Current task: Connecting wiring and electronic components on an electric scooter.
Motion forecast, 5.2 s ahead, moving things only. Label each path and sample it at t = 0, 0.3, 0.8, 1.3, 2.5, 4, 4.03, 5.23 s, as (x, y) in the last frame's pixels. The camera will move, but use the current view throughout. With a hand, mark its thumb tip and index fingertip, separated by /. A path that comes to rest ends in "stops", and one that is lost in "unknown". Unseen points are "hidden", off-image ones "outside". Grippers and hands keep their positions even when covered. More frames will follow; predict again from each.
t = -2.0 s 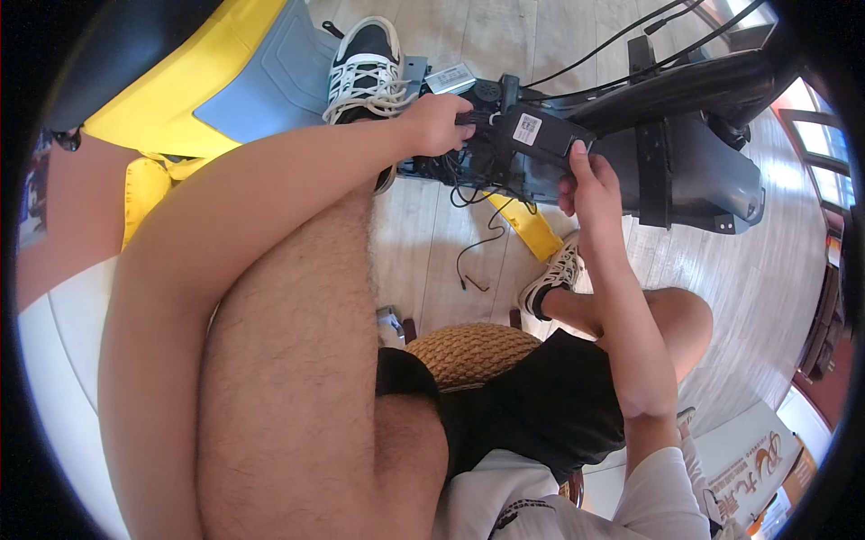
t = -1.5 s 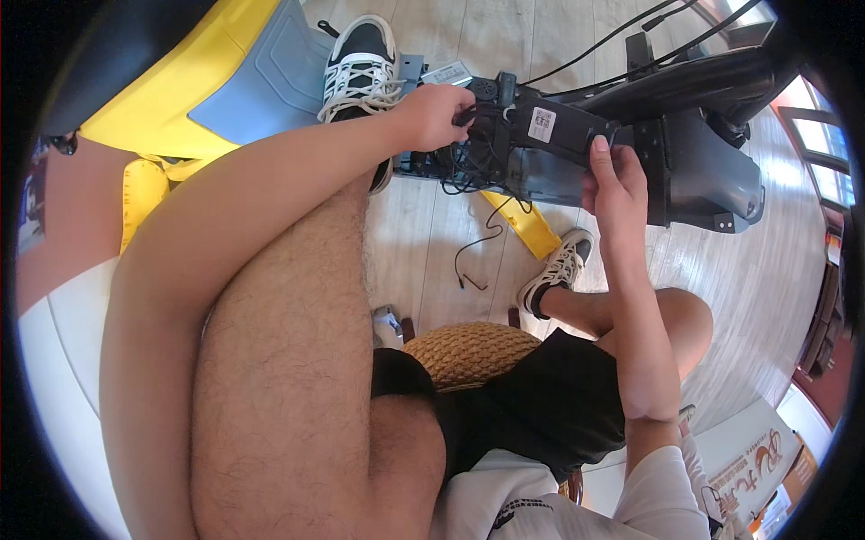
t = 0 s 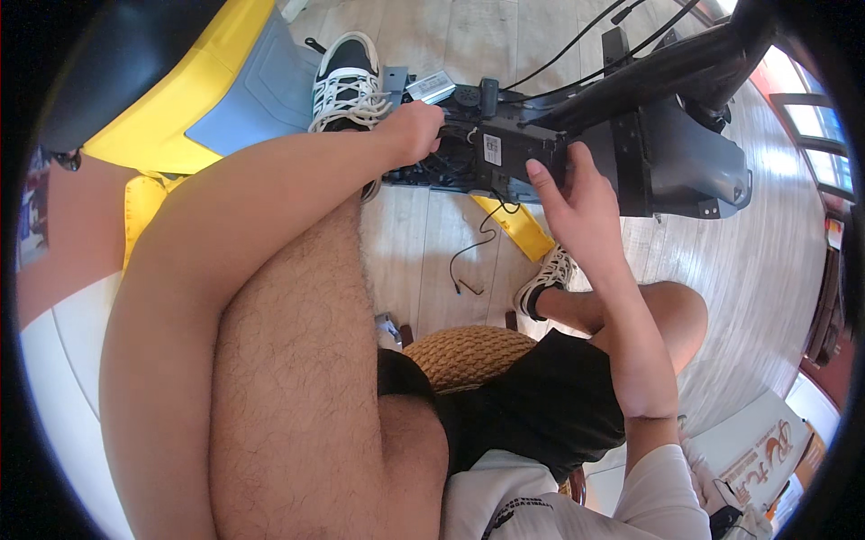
black controller box with attached cables: (518, 153) (515, 159) (520, 153) (524, 139) (529, 130) (447, 166) stops
left hand: (427, 141)/(429, 141) (427, 145)/(429, 142) (435, 134)/(436, 127) (442, 107)/(443, 96) (443, 127)/(438, 122) (422, 189)/(427, 136) (421, 190)/(429, 138) (418, 188)/(443, 152)
right hand: (531, 165)/(561, 173) (522, 180)/(553, 176) (528, 176)/(559, 170) (531, 165)/(561, 160) (539, 150)/(565, 145) (493, 176)/(492, 173) (491, 176)/(489, 172) (468, 167)/(471, 168)

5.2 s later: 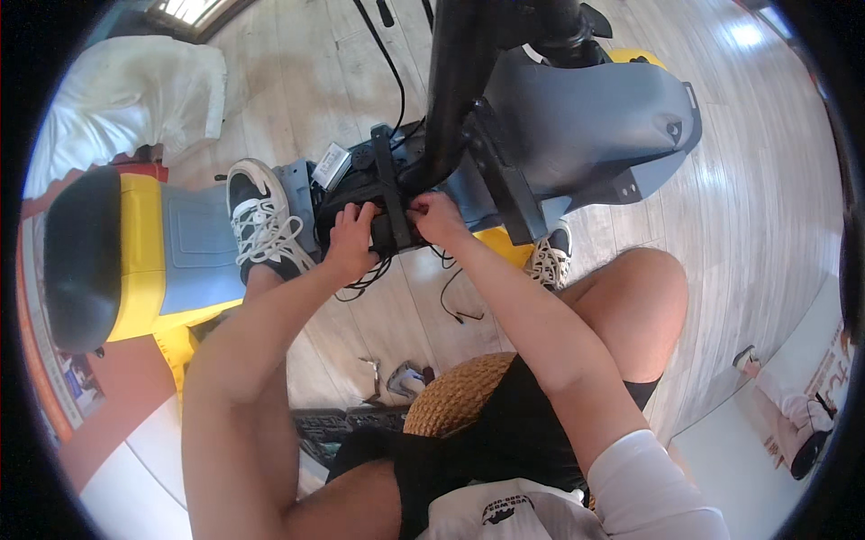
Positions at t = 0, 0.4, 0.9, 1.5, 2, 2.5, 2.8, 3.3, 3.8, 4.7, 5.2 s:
black controller box with attached cables: (384, 227) (385, 230) (387, 226) (393, 227) (393, 225) (401, 223) (421, 220) (437, 214) (455, 259) (716, 493) (585, 487)
left hand: (369, 254)/(376, 213) (380, 249)/(376, 212) (384, 249)/(380, 212) (385, 246)/(380, 209) (377, 235)/(365, 217) (382, 218)/(373, 217) (389, 220)/(385, 217) (385, 220)/(387, 207) (323, 239)/(329, 232) (349, 280)/(358, 255) (449, 393)/(490, 346)
right hand: (408, 212)/(413, 211) (414, 217)/(415, 209) (425, 215)/(423, 212) (416, 228)/(412, 204) (416, 220)/(418, 209) (424, 206)/(434, 198) (431, 207)/(446, 200) (440, 211)/(460, 198) (475, 284)/(477, 251) (720, 539)/(774, 476) outside/(604, 519)

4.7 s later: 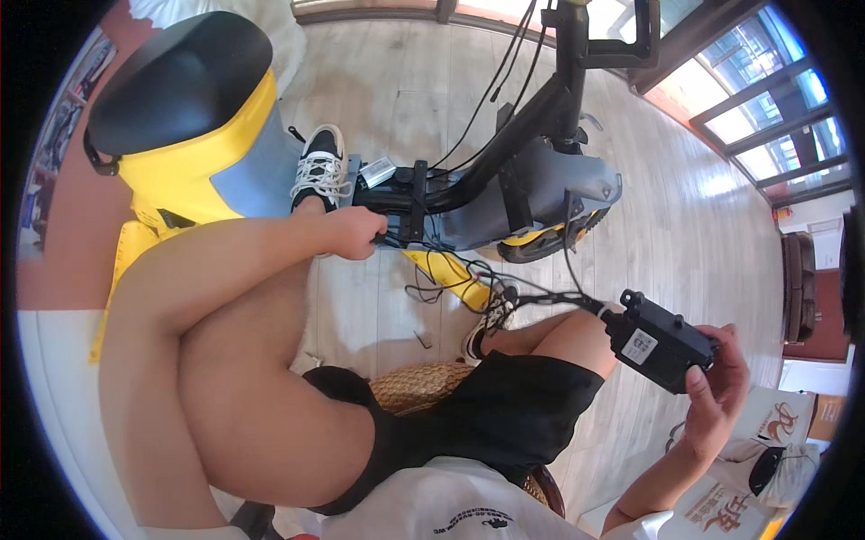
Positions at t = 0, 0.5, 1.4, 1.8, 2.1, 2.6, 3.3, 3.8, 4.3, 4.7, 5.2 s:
black controller box with attached cables: (660, 344) (549, 417) (482, 349) (483, 359) (493, 370) (480, 331) (641, 327) (615, 388) (579, 356) (568, 346) (560, 341)
left hand: (369, 247)/(380, 234) (420, 358)/(459, 331) (360, 254)/(368, 246) (350, 258)/(376, 247) (364, 306)/(405, 317) (363, 313)/(383, 315) (387, 256)/(408, 236) (384, 249)/(402, 229) (372, 232)/(375, 224) stops
right hand: (684, 371)/(699, 331) (580, 438)/(584, 388) (505, 357)/(500, 334) (508, 364)/(500, 340) (525, 365)/(503, 337) (510, 335)/(503, 312) (679, 347)/(674, 320) (648, 382)/(636, 357) (612, 344)/(600, 330) (598, 342)/(592, 324) (592, 341)/(586, 320)

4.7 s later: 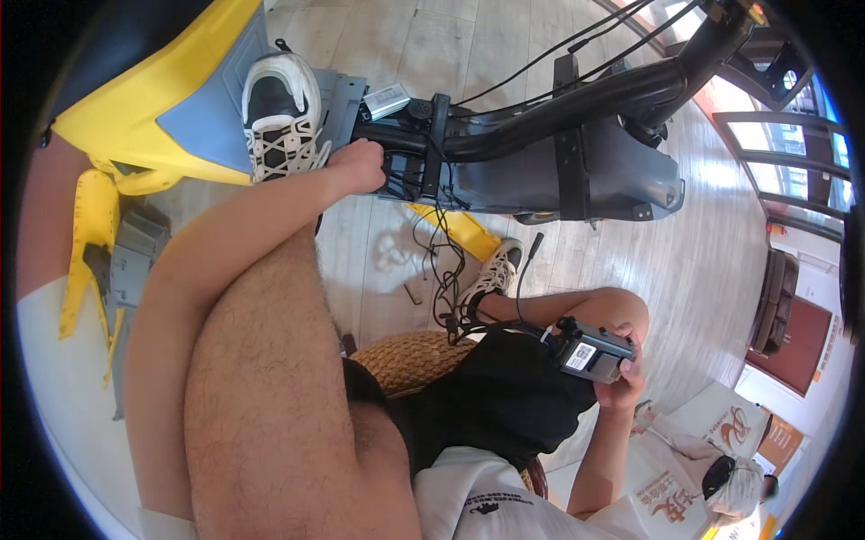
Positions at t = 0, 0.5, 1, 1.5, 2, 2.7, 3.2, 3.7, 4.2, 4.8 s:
black controller box with attached cables: (591, 354) (584, 347) (529, 327) (433, 287) (398, 293) (406, 295) stops
left hand: (370, 173)/(374, 166) (372, 175)/(375, 169) (362, 174)/(372, 164) (347, 187)/(363, 174) (368, 186)/(379, 173) (391, 129)/(360, 150) (397, 173)/(373, 166) (368, 171)/(357, 158) (356, 175)/(356, 170) (360, 176)/(356, 170)
right hand: (626, 361)/(618, 333) (620, 360)/(613, 328) (534, 341)/(546, 317) (444, 292)/(451, 281) (409, 305)/(412, 289) stops

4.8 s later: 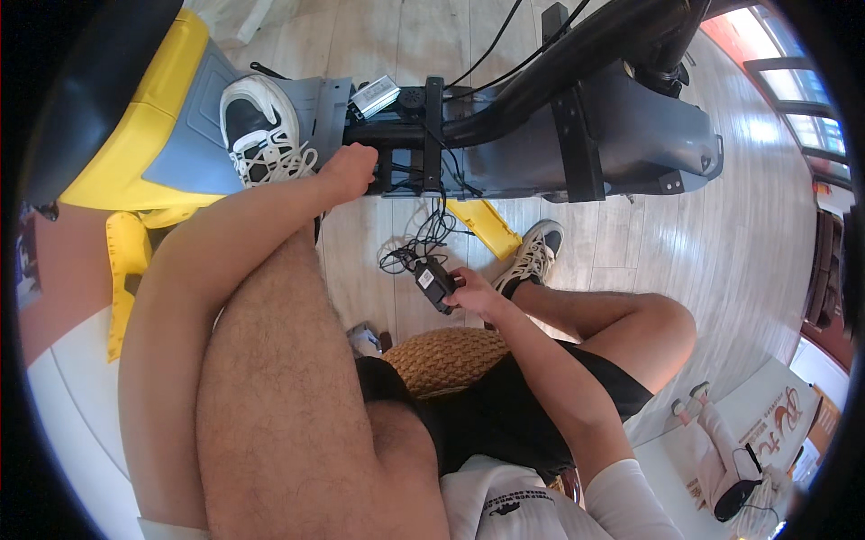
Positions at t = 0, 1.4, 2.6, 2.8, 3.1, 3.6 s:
black controller box with attached cables: (435, 283) (441, 285) (404, 326) (378, 300) (373, 301) (397, 289)
left hand: (368, 176)/(362, 170) (372, 163)/(375, 155) (426, 239)/(385, 267) (410, 257)/(385, 234) (404, 246)/(392, 243) (419, 227)/(412, 245)
right hand: (444, 302)/(445, 278) (448, 302)/(451, 278) (399, 363)/(418, 326) (366, 334)/(394, 311) (371, 330)/(394, 311) (394, 318)/(414, 294)

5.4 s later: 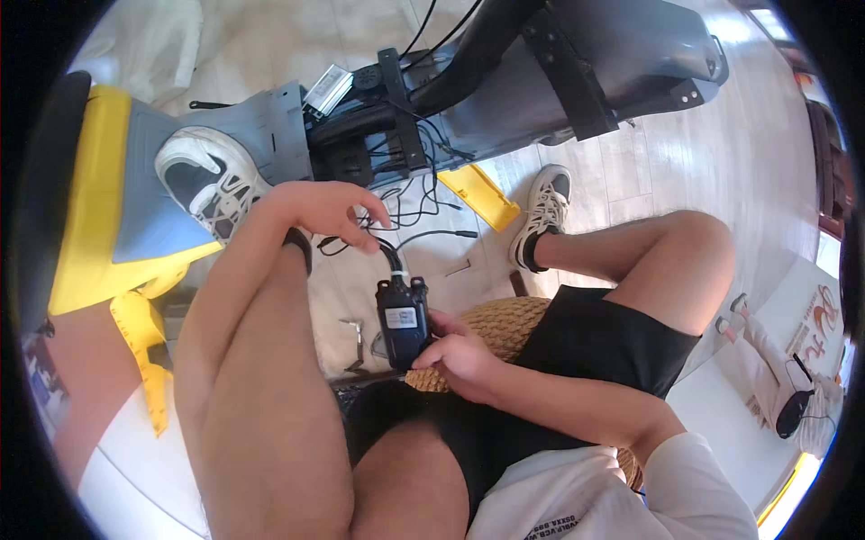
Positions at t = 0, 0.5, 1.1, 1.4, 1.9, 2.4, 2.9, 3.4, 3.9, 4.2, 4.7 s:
black controller box with attached cables: (403, 324) (439, 312) (438, 308) (433, 310) (435, 310) (432, 325) (449, 289) (461, 266) (462, 243) (456, 226) (385, 164)
left hand: (373, 246)/(379, 234) (370, 208)/(366, 199) (384, 194)/(404, 201) (373, 168)/(410, 186) (373, 223)/(403, 200) (359, 197)/(365, 191) (345, 238)/(378, 224) (357, 253)/(385, 228) (393, 215)/(385, 206) (395, 209)/(403, 176) (344, 175)/(331, 169)
right hand: (415, 359)/(395, 312) (449, 356)/(423, 310) (449, 344)/(440, 303) (445, 341)/(434, 306) (447, 340)/(439, 309) (437, 346)/(422, 310) (458, 309)/(450, 277) (475, 291)/(464, 259) (492, 269)/(471, 232) (493, 246)/(469, 202) (405, 185)/(408, 129)

